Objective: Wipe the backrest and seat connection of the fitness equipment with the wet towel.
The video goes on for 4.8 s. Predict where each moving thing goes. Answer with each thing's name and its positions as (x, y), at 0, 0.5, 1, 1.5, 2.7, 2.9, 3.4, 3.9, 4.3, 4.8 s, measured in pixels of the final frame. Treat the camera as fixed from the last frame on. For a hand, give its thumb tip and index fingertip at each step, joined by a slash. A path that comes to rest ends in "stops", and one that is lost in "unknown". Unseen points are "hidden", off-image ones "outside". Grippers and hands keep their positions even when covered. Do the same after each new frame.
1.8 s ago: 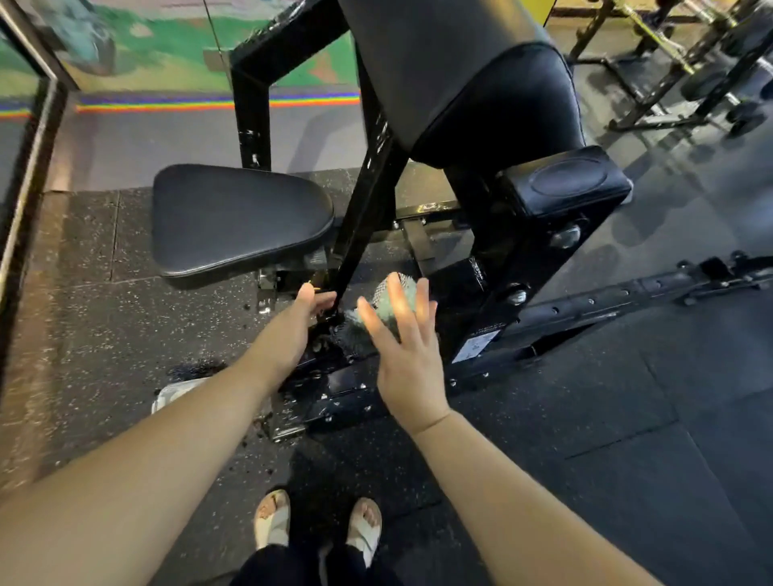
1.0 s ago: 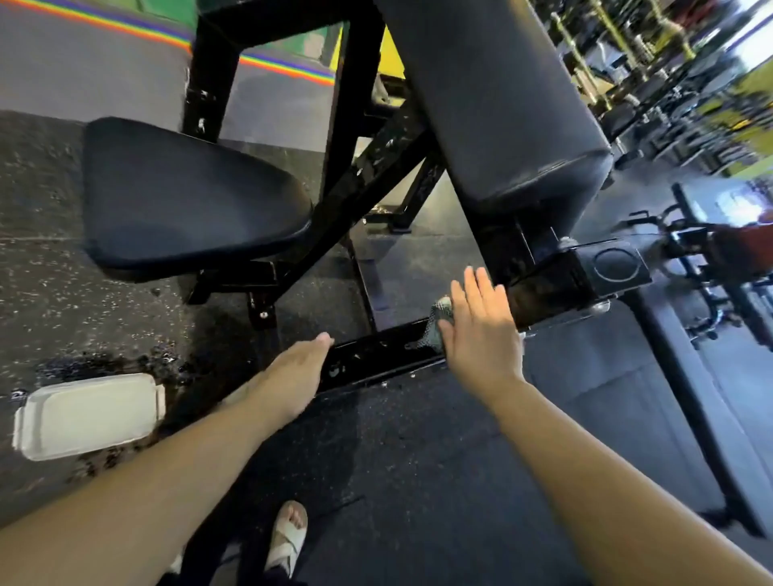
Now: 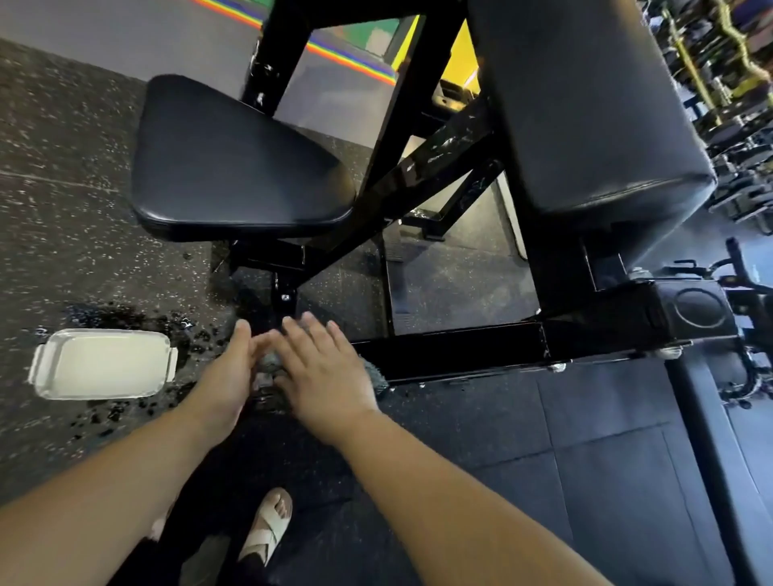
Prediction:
grey-green wet towel: (366, 377) (357, 384) (461, 381) (511, 334) (488, 361) (464, 368) (459, 383) (438, 380) (444, 380) (465, 376)
left hand: (249, 320)/(285, 331) (258, 319)/(287, 328) (381, 328)/(382, 305) (363, 330)/(366, 316) (444, 332)/(446, 324) (482, 333)/(477, 317) (455, 330)/(457, 339) (446, 324)/(420, 343) (445, 329)/(435, 334) (479, 328)/(455, 321)
right hand: (283, 368)/(283, 322) (264, 368)/(275, 318) (383, 349)/(400, 306) (458, 346)/(481, 314) (482, 327)/(503, 353) (465, 342)/(509, 383) (447, 348)/(500, 391) (415, 356)/(472, 406) (436, 347)/(488, 392) (449, 350)/(503, 390)

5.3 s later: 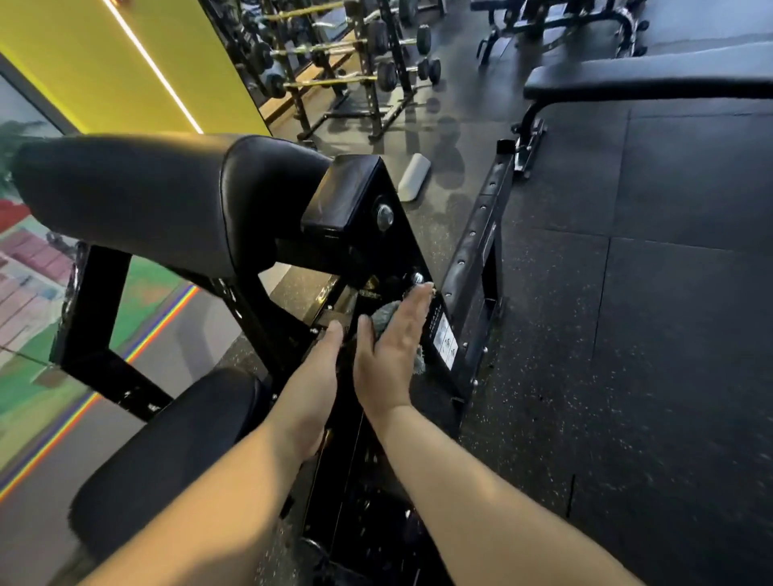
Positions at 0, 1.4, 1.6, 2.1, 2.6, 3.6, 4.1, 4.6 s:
grey-green wet towel: (389, 321) (374, 469) (399, 473) (406, 326) (390, 326) (357, 518) (358, 525) (356, 504)
left hand: (339, 320)/(350, 320) (309, 474)/(336, 455) (292, 456)/(332, 442) (267, 431)/(306, 423) (316, 471)/(342, 440) (283, 525)/(309, 497) (287, 535)/(297, 493) (281, 526)/(295, 481)
right hand: (363, 314)/(423, 281) (363, 491)/(353, 464) (394, 447)/(376, 460) (408, 338)/(413, 289) (378, 362)/(372, 316) (344, 562)/(333, 538) (349, 559)/(341, 542) (339, 539)/(328, 494)

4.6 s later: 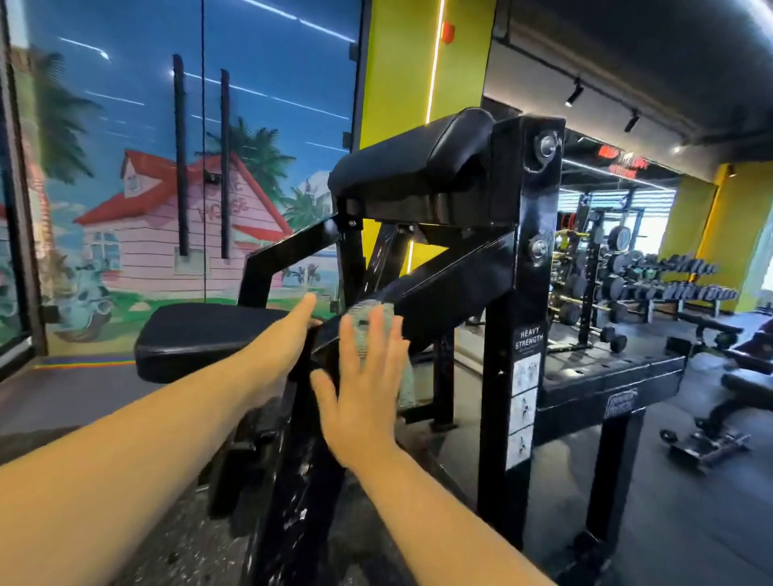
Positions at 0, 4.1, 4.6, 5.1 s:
grey-green wet towel: (372, 338) hidden hidden outside
left hand: (316, 292)/(337, 315) outside outside outside

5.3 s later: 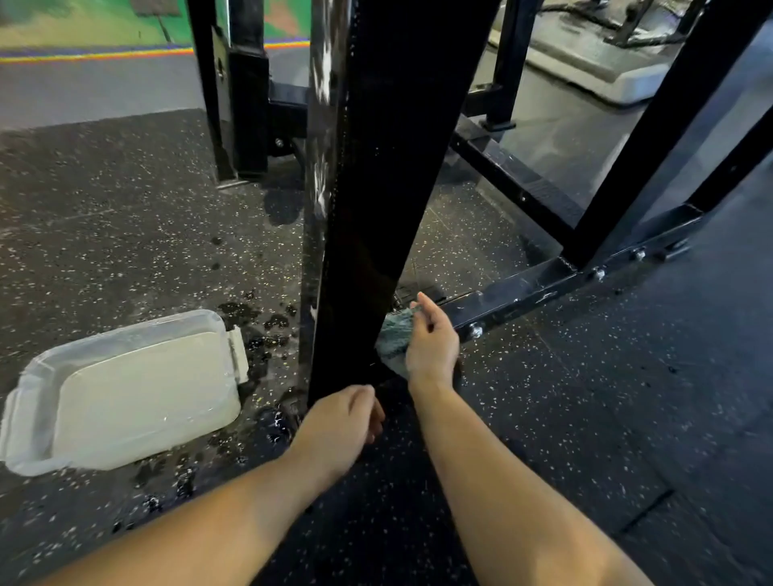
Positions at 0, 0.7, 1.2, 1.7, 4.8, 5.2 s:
grey-green wet towel: (396, 336) (477, 307) (485, 303) (482, 297) hidden hidden
left hand: (364, 381)/(379, 418) (415, 373)/(399, 333) (418, 363)/(405, 329) (455, 345)/(442, 315) (533, 286)/(527, 275) (529, 286)/(522, 277)
right hand: (422, 307)/(420, 291) (477, 285)/(476, 263) (490, 281)/(490, 259) (488, 282)/(485, 257) unknown

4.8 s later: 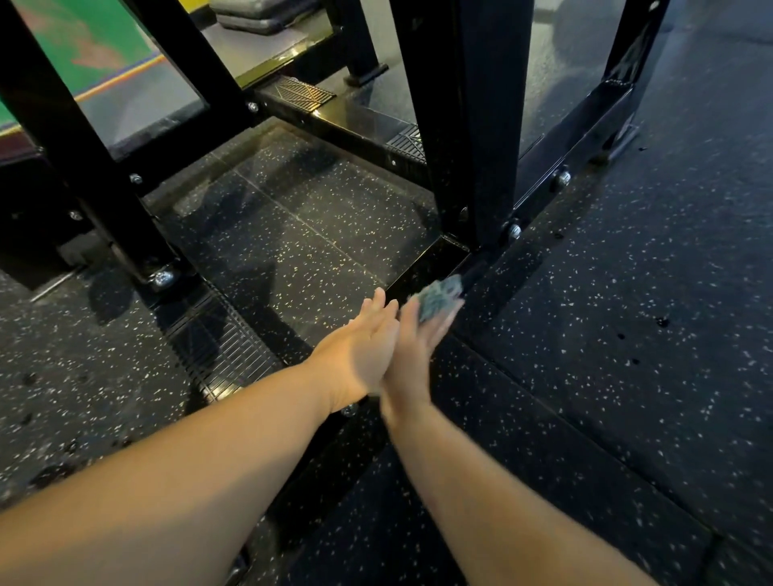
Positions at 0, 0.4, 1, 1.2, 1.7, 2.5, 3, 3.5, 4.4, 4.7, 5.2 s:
grey-green wet towel: hidden hidden (445, 298) (455, 282) (416, 332) (359, 336) (491, 278) (481, 259) (470, 273) (433, 297) (371, 342)
left hand: (398, 315)/(397, 292) (395, 316)/(393, 295) (398, 320)/(394, 297) (396, 316)/(390, 297) (374, 286)/(426, 319) (350, 335)/(373, 352) (309, 352)/(335, 341) (307, 363)/(337, 344) (383, 313)/(367, 315) (381, 325)/(363, 318) (319, 311)/(333, 331)

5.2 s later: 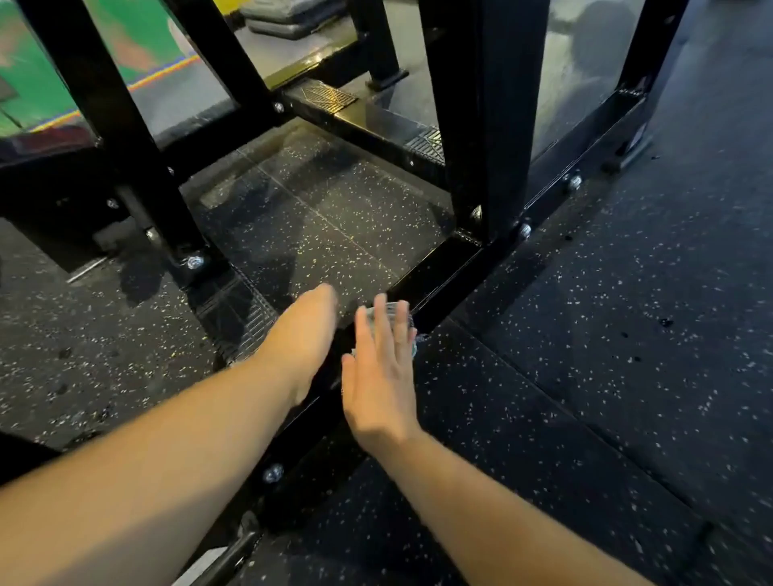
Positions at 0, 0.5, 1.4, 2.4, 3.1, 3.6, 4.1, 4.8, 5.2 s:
grey-green wet towel: (386, 324) (416, 325) (282, 429) (300, 406) (246, 465) (181, 477) (68, 497) hidden hidden
left hand: (341, 292)/(353, 309) (216, 522)/(232, 470) outside (194, 547)/(205, 479) outside/(53, 559) outside/(50, 562) outside unknown
right hand: (352, 349)/(368, 299) (318, 327)/(331, 295) (211, 489)/(183, 455) (317, 384)/(369, 384) (249, 458)/(295, 476) unknown

